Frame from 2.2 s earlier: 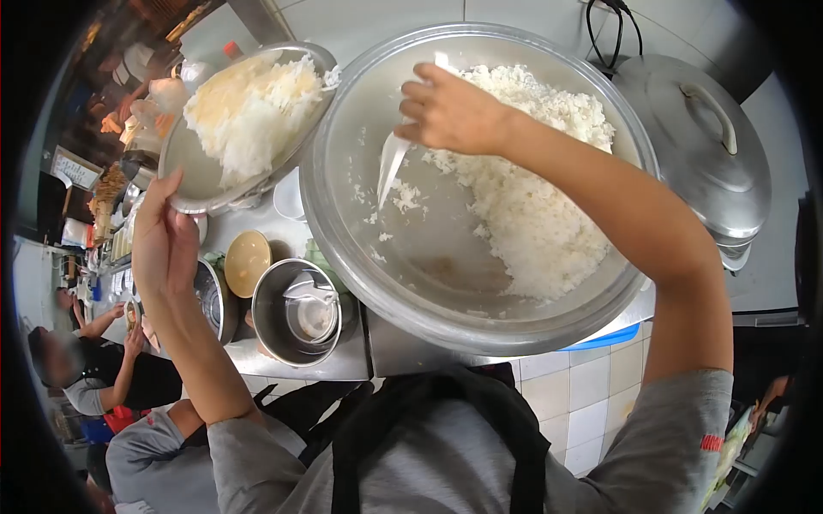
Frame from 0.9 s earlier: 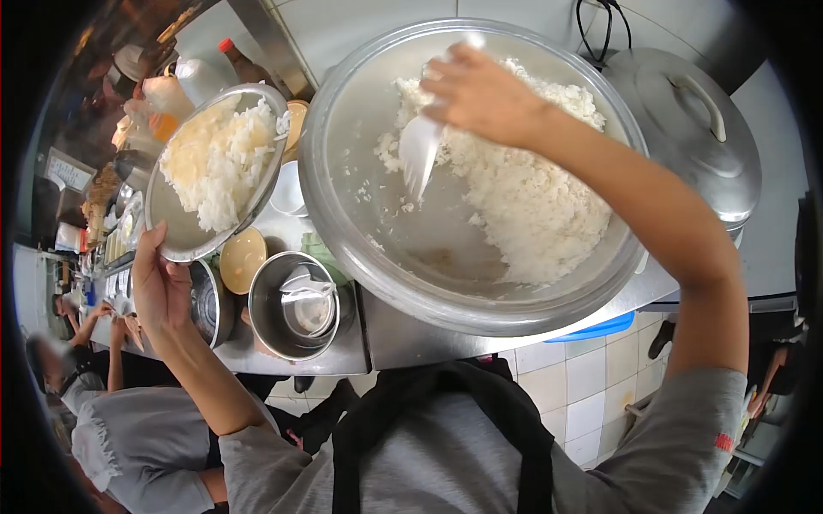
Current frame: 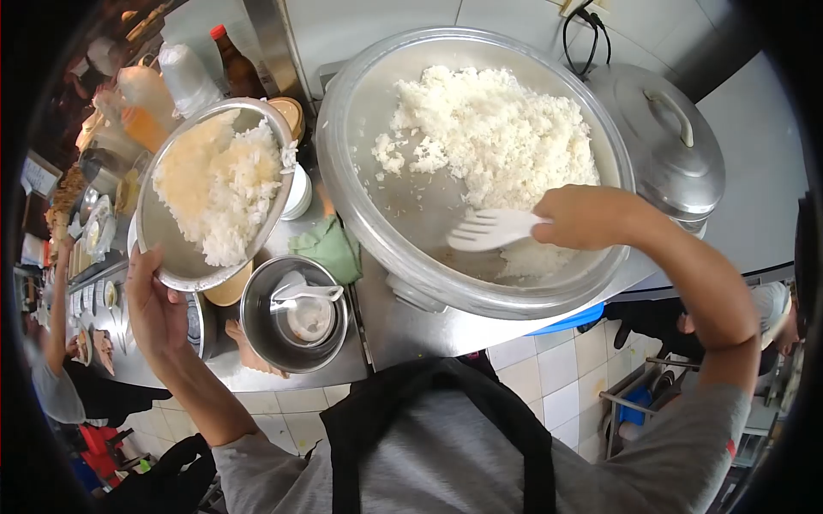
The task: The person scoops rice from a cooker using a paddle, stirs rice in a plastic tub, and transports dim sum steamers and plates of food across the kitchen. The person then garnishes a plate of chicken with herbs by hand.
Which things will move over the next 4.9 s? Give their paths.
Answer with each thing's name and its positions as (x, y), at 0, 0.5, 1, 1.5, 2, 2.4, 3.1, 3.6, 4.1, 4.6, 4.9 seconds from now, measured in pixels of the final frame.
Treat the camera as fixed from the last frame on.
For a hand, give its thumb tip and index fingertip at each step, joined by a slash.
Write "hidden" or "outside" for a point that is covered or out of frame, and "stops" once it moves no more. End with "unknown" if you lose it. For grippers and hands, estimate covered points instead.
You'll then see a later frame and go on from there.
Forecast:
white slotted rice paddle: (517, 227) (479, 197) (456, 152) (424, 144) (431, 153) (443, 147) (551, 80) (574, 67) (479, 83) (447, 79) (448, 84)
shallow steel bowl: (216, 194) (228, 198) (224, 216) (220, 227) (216, 239) (241, 244) (360, 134) (374, 163) (320, 178) stops
left hand: (152, 247)/(154, 230) (161, 246)/(167, 224) (155, 263)/(162, 241) (154, 274)/(161, 252) (153, 281)/(157, 257) (172, 290)/(177, 255) (267, 152)/(281, 130) (281, 196)/(293, 164) (233, 231)/(235, 203) stops
right hand: (537, 221)/(552, 215) (494, 207)/(509, 211) (474, 160)/(495, 161) (442, 163)/(461, 170) (443, 171)/(454, 171) (457, 160)/(466, 148) (576, 132)/(581, 79) (638, 169)/(625, 122) (445, 103)/(440, 84) (467, 63)/(461, 54) (461, 66)/(460, 60)

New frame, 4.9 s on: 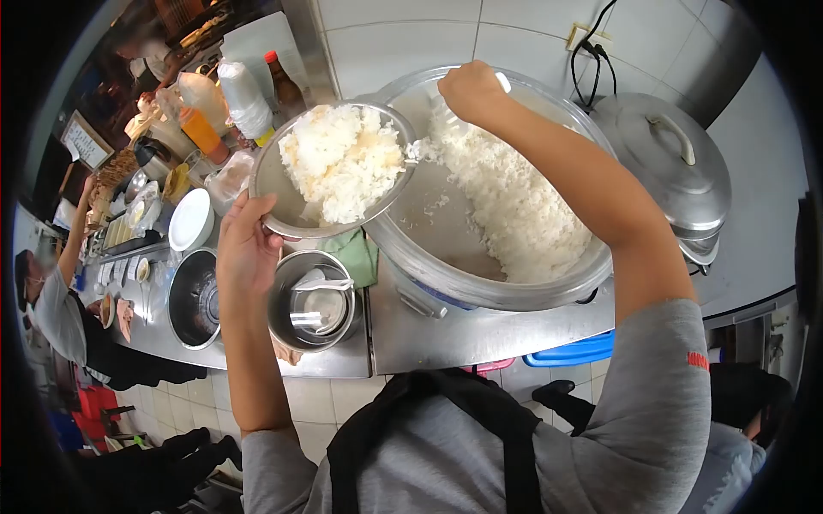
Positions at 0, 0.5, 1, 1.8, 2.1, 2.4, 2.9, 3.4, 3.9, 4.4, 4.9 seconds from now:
white slotted rice paddle: (453, 113) (446, 137) (498, 186) (490, 198) (437, 206) (440, 182) (455, 147) (474, 108) (449, 137) (489, 109) (455, 312)
shallow steel bowl: (334, 170) (333, 169) (334, 169) (336, 167) (337, 167) (337, 165) (337, 165) (384, 155) (376, 160) (371, 168) (359, 427)
left hand: (267, 194)/(274, 178) (269, 195)/(277, 179) (269, 194)/(277, 179) (268, 190)/(276, 173) (268, 189)/(274, 172) (267, 187)/(275, 172) (267, 185)/(275, 171) (320, 160)/(337, 150) (309, 170)/(325, 161) (306, 196)/(316, 182) (326, 484)/(314, 453)
right hand: (463, 98)/(463, 93) (465, 126)/(468, 126) (510, 163)/(523, 162) (516, 202)/(519, 210) (452, 218)/(449, 227) (439, 193)/(434, 199) (472, 160)/(471, 167) (515, 166)/(519, 140) (539, 220)/(525, 173) (497, 142)/(485, 131) (500, 379)/(464, 313)

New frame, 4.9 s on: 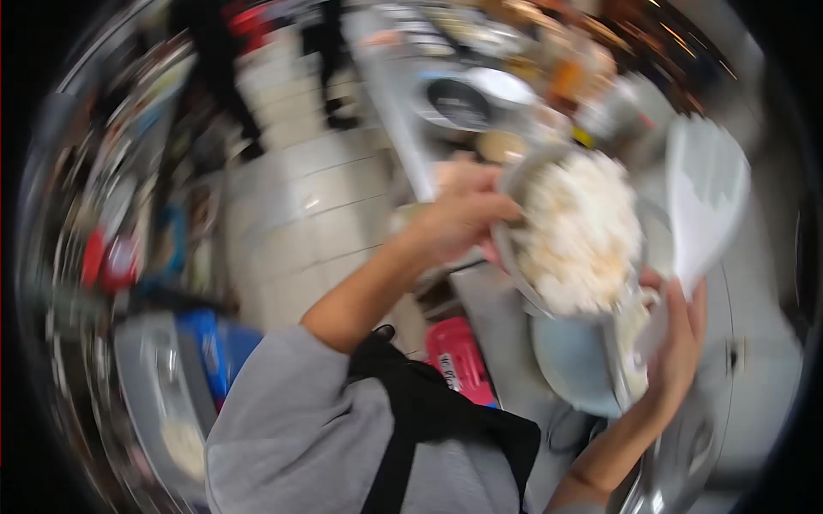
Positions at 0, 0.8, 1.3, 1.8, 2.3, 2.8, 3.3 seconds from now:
white slotted rice paddle: (694, 238) (160, 352) (159, 432) (172, 454) (174, 448) (180, 435) (191, 437)
shallow steel bowl: (568, 231) (146, 455) (164, 494) (191, 456) (167, 368) stops
left hand: (515, 210)/(530, 200) (141, 467)/(130, 462) (164, 499)/(162, 501) (185, 473)/(186, 471) (180, 399)/(176, 398) (225, 510)/(225, 512) (202, 501)/(204, 511)
right hand: (673, 280)/(672, 258) (173, 363)/(173, 359) (163, 427)/(156, 419) (168, 451)/(169, 444) (173, 445)/(175, 441) (177, 430)/(182, 425) (188, 435)/(189, 429)

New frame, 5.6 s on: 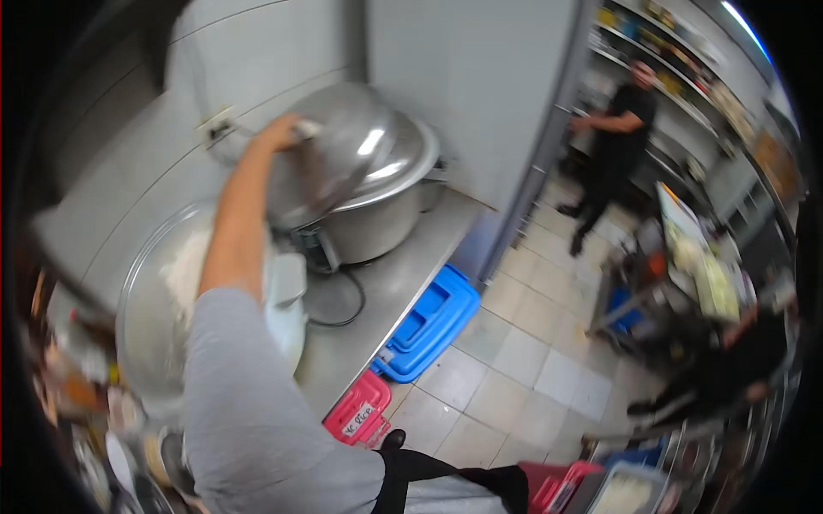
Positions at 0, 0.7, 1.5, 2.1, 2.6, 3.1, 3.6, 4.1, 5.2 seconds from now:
white slotted rice paddle: hidden (621, 511) (628, 491) outside outside outside outside outside outside
domed metal cooker lid with white handle: (328, 152) (236, 170) (190, 295) (236, 307) hidden hidden hidden hidden hidden
left hand: (295, 141)/(301, 121) (184, 125)/(209, 102) (146, 272)/(149, 263) (179, 224)/(214, 177) (625, 469)/(652, 447) (626, 468)/(632, 461) (639, 474)/(641, 462) stops
right hand: (599, 512)/outside outside (615, 500)/(609, 500) outside outside outside outside outside outside

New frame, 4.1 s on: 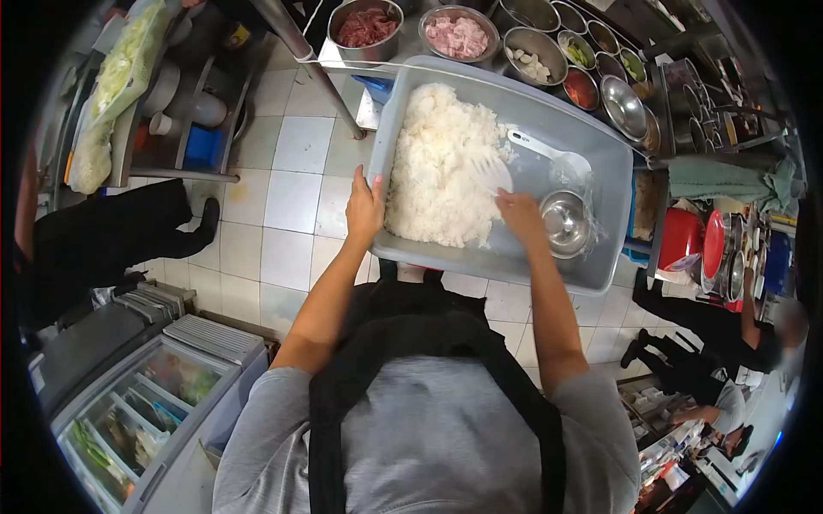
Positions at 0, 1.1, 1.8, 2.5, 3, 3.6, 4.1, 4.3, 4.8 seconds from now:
white slotted rice paddle: (496, 181) (488, 140) (446, 176) (452, 185) (454, 184) (475, 166) (452, 201) (453, 150) (437, 159)
right hand: (498, 197)/(500, 191) (502, 159)/(486, 140) (457, 186)/(441, 171) (482, 194)/(458, 180) (484, 205)/(460, 188) (479, 181)/(481, 174) (465, 218)/(467, 213) (464, 165)/(470, 163) (453, 176)/(448, 167)

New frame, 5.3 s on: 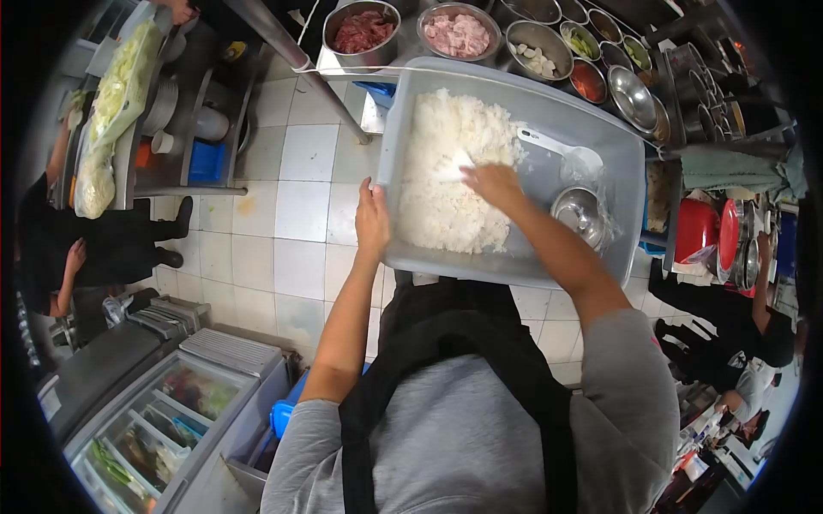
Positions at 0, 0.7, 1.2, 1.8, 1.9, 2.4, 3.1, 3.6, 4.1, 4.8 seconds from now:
white slotted rice paddle: (457, 171) (457, 170) (526, 232) (460, 233) (479, 210) (497, 208) (449, 236) (458, 234) (475, 222) (535, 192)
right hand: (467, 182)/(469, 175) (464, 177)/(469, 172) (522, 246)/(523, 245) (467, 246)/(452, 227) (490, 232)/(476, 210) (511, 219)/(502, 209) (465, 254)/(465, 244) (473, 245)/(471, 238) (486, 240)/(483, 230) (543, 206)/(543, 198)

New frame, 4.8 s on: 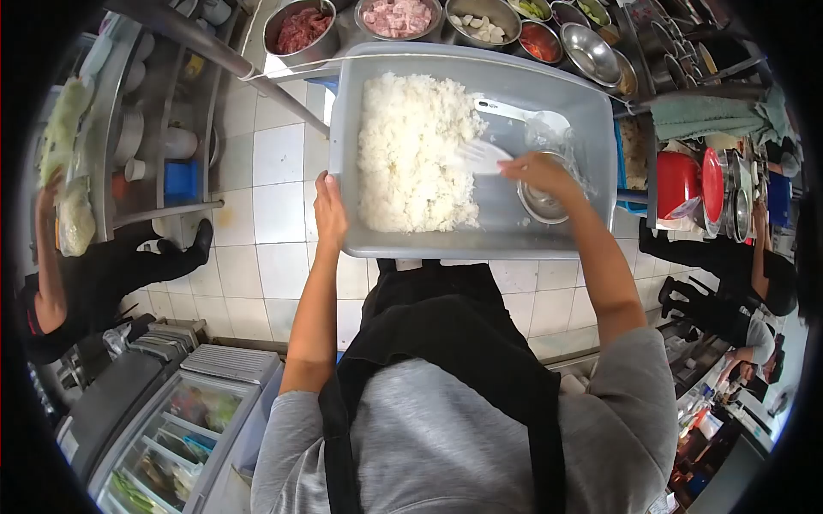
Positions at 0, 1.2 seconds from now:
white slotted rice paddle: (492, 161) (465, 130)
right hand: (503, 174)/(503, 166) (475, 150)/(461, 132)

